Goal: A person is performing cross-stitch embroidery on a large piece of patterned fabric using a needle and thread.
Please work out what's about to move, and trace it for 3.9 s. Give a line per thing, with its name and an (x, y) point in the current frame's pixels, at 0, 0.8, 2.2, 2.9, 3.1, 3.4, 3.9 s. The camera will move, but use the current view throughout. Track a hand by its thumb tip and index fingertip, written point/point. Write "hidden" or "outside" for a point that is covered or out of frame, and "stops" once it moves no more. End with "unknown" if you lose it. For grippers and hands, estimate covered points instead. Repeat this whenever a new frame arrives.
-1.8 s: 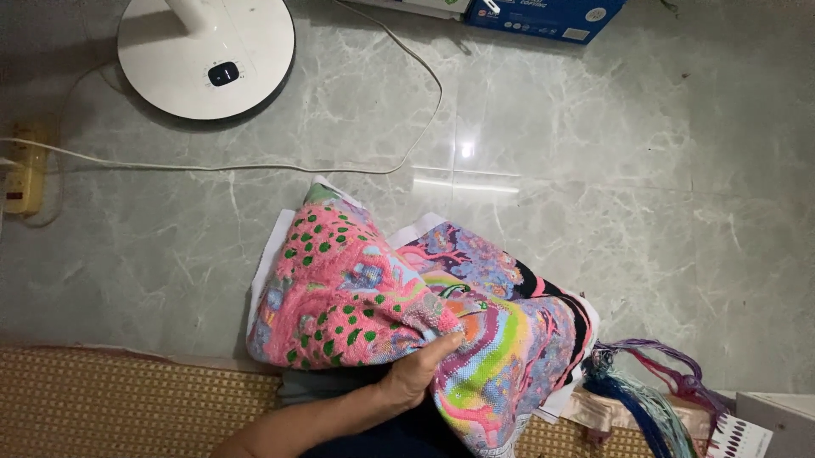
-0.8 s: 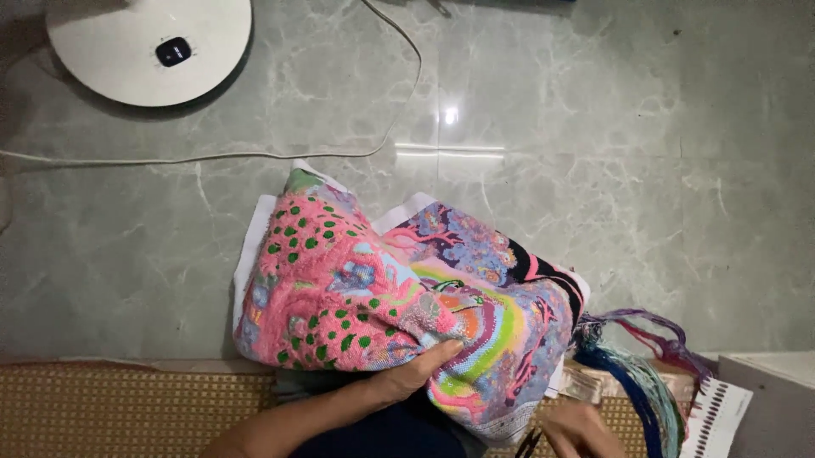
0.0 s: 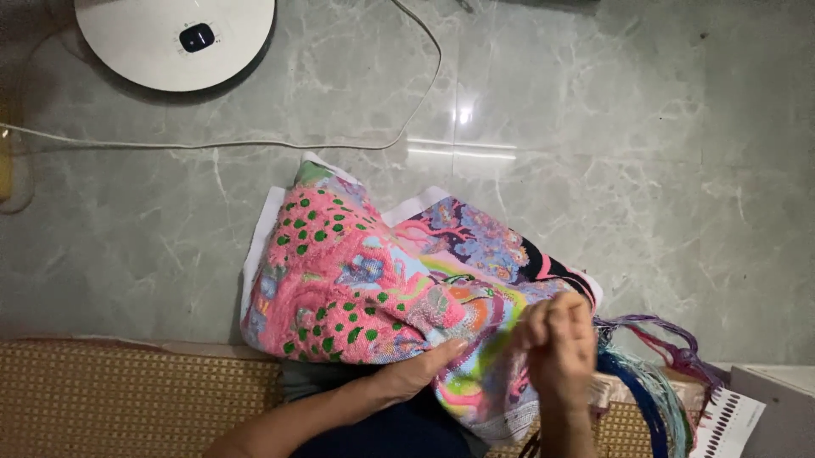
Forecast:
needle with white thread: (522, 322) (469, 335) (464, 331) (467, 336) (466, 332) (466, 330) (461, 328)
left hand: (459, 346)/(475, 348) (458, 349)/(475, 354) (461, 344)/(473, 334) (457, 344)/(474, 347) (457, 343)/(474, 344) (457, 342)/(474, 342) (456, 339)/(465, 332)
right hand: (557, 309)/(556, 316) (475, 345)/(478, 333) (472, 341)/(474, 332) (480, 352)/(478, 331) (480, 352)/(476, 327) (480, 351)/(476, 325) (470, 356)/(472, 318)

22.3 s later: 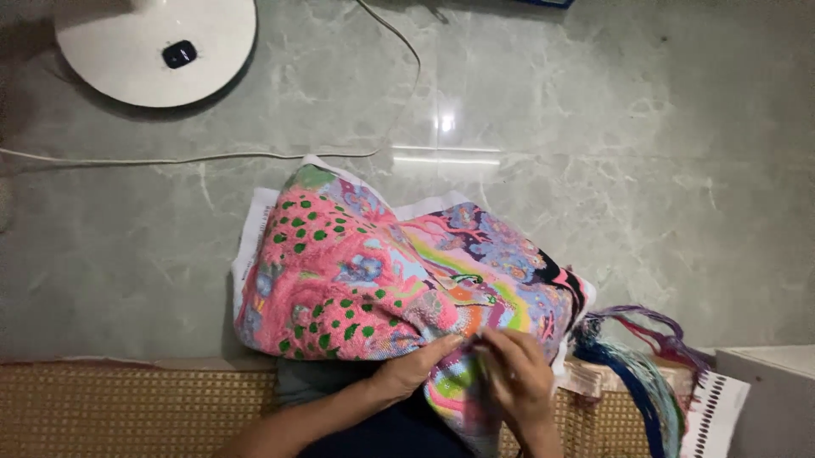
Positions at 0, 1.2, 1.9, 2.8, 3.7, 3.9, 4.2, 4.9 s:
needle with white thread: (474, 336) (495, 332) (460, 336) (461, 336) (463, 336) (458, 337) (477, 343) (525, 356)
right hand: (470, 350)/(474, 328) (510, 334)/(506, 332) (477, 351)/(469, 334) (474, 347)/(469, 336) (470, 341)/(469, 336) (466, 346)/(465, 330) (455, 350)/(457, 335) (550, 415)/(553, 420)

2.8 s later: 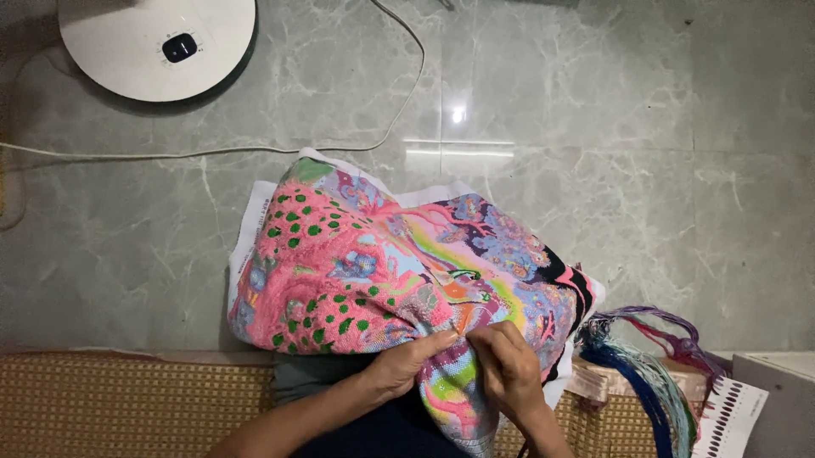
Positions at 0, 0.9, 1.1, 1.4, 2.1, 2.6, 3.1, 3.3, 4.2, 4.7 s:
needle with white thread: (462, 335) (464, 335) (458, 336) (478, 341) (526, 356) (564, 366) (570, 351) (574, 349) (500, 344) (468, 339)
right hand: (475, 345)/(470, 335) (472, 340)/(470, 334) (467, 345)/(465, 329) (455, 348)/(456, 333) (553, 417)/(555, 422) (622, 384)/(627, 380) (618, 353)/(612, 346) (622, 355)/(621, 349) (519, 356)/(516, 346) (477, 356)/(476, 339)

